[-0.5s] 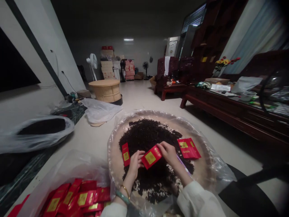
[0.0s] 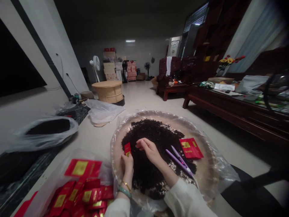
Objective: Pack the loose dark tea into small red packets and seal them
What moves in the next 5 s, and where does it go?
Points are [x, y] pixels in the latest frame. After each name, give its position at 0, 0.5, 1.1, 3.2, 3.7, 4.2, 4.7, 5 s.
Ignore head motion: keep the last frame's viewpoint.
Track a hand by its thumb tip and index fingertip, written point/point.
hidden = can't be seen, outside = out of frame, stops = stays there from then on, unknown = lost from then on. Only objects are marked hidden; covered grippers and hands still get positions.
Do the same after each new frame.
red tea packet with gold label: [130, 152] [131, 151] [146, 155] [148, 155] [152, 158] [143, 153] [138, 152] [137, 151]
right hand: [140, 141]/[137, 144] [155, 146]/[154, 149] [152, 149]/[149, 139] [146, 159]/[150, 160] [150, 154]/[151, 163] [166, 177]/[163, 151] [147, 169]/[148, 146] [141, 179]/[138, 162]

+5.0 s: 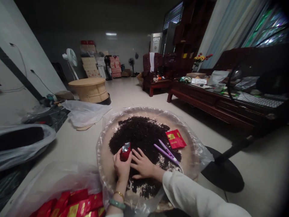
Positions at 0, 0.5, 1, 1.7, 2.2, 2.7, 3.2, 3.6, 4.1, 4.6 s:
red tea packet with gold label: [126, 153] [125, 152] [128, 153] [136, 154] [133, 154] [135, 151] [141, 161] [139, 157] [139, 158] [138, 159]
pile of loose dark tea: [140, 149] [140, 149] [140, 149] [134, 150] stops
left hand: [129, 152]/[121, 148] [129, 152]/[121, 148] [132, 153]/[124, 148] [138, 157]/[134, 148] [136, 155]/[130, 148] [139, 156]/[134, 149] [145, 163]/[142, 154] [144, 161]/[139, 152] [144, 163]/[141, 155] [145, 163]/[142, 157]
right hand: [132, 179]/[128, 163] [134, 175]/[133, 170] [143, 139]/[142, 142] [150, 130]/[142, 131] [142, 133]/[132, 137] [137, 144]/[136, 148] [136, 150]/[145, 155] [142, 141]/[140, 143] [141, 143]/[140, 145] [136, 156]/[140, 159]

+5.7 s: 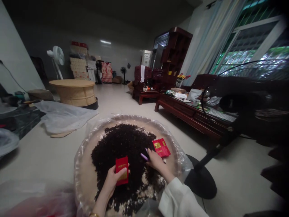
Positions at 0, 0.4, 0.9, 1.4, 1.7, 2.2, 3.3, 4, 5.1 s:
red tea packet with gold label: [122, 171] [123, 173] [124, 179] [124, 178] [123, 178] [123, 178] [122, 180] [124, 179] outside
purple heat sealer: [149, 159] [144, 154] [127, 164] [128, 160] [126, 159] [127, 159] [128, 161] [141, 163] [145, 168]
left hand: [127, 166]/[126, 163] [128, 170]/[129, 167] [130, 173]/[130, 170] [129, 169]/[129, 168] [126, 167]/[127, 166] [121, 161]/[128, 167] [120, 162]/[128, 167] [120, 163]/[129, 168] [113, 164]/[120, 163]
right hand: [147, 163]/[147, 149] [142, 158]/[139, 149] [127, 167]/[123, 163] [126, 163]/[123, 158] [126, 162]/[123, 159] [127, 163]/[123, 158] [128, 163]/[125, 160] [136, 157]/[135, 153] [114, 156]/[110, 161]

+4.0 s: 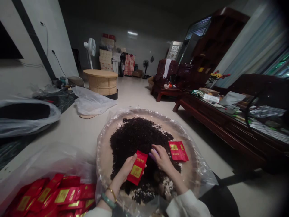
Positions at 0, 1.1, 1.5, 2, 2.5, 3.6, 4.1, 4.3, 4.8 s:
red tea packet with gold label: [137, 168] [92, 183] hidden hidden hidden hidden hidden hidden hidden
purple heat sealer: [155, 159] [163, 166] [157, 158] [168, 155] [171, 158] stops
pile of loose dark tea: [140, 152] [140, 152] [141, 154] [141, 154] [142, 151] [140, 152] [138, 147] [138, 145] [140, 142]
left hand: [136, 153]/[143, 159] [129, 152]/[134, 153] [130, 154]/[130, 150] [124, 162]/[120, 141] [131, 158]/[128, 143] [125, 130]/[122, 129] unknown
right hand: [150, 151]/[149, 147] [134, 145]/[128, 148] [156, 161]/[157, 148] [169, 156]/[168, 145] [157, 158]/[153, 145] [160, 133]/[163, 132] [156, 123]/[156, 123] unknown

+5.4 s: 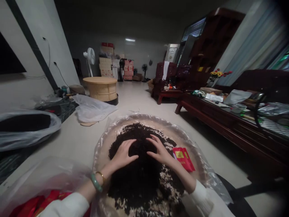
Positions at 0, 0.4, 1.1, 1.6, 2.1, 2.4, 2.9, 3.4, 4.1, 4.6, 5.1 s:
red tea packet with gold label: hidden [185, 161] [179, 155] [178, 156] [174, 153] [146, 179] [144, 187] [145, 186] [146, 195] [143, 186] [132, 184]
left hand: [136, 155]/[136, 140] [136, 160]/[138, 146] [139, 158]/[143, 147] [133, 163]/[134, 153] [141, 183]/[141, 166] [149, 181]/[149, 176] [143, 178]/[147, 180] [143, 183]/[148, 190] [143, 185]/[146, 189] [142, 189]/[143, 177] [128, 187]/[134, 172]
right hand: [147, 152]/[145, 139] [141, 162]/[138, 147] [182, 162]/[182, 155] [180, 161]/[182, 159] [175, 159]/[170, 158] [152, 175]/[146, 175] [152, 176]/[149, 166] [149, 185]/[145, 186] [141, 199]/[139, 202] [142, 186]/[134, 187] unknown

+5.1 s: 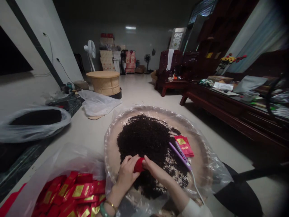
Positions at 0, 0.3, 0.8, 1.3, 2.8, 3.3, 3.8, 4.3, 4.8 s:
red tea packet with gold label: [139, 165] [131, 159] [125, 157] [123, 158] [122, 158] [122, 158] [133, 156] [137, 157] [138, 158]
left hand: [136, 169]/[141, 156] [132, 160]/[129, 151] [128, 156]/[122, 150] [128, 156]/[121, 150] [126, 157]/[119, 152] [126, 156]/[119, 152] [137, 156]/[130, 148] [140, 158]/[135, 149] [140, 159]/[137, 149]

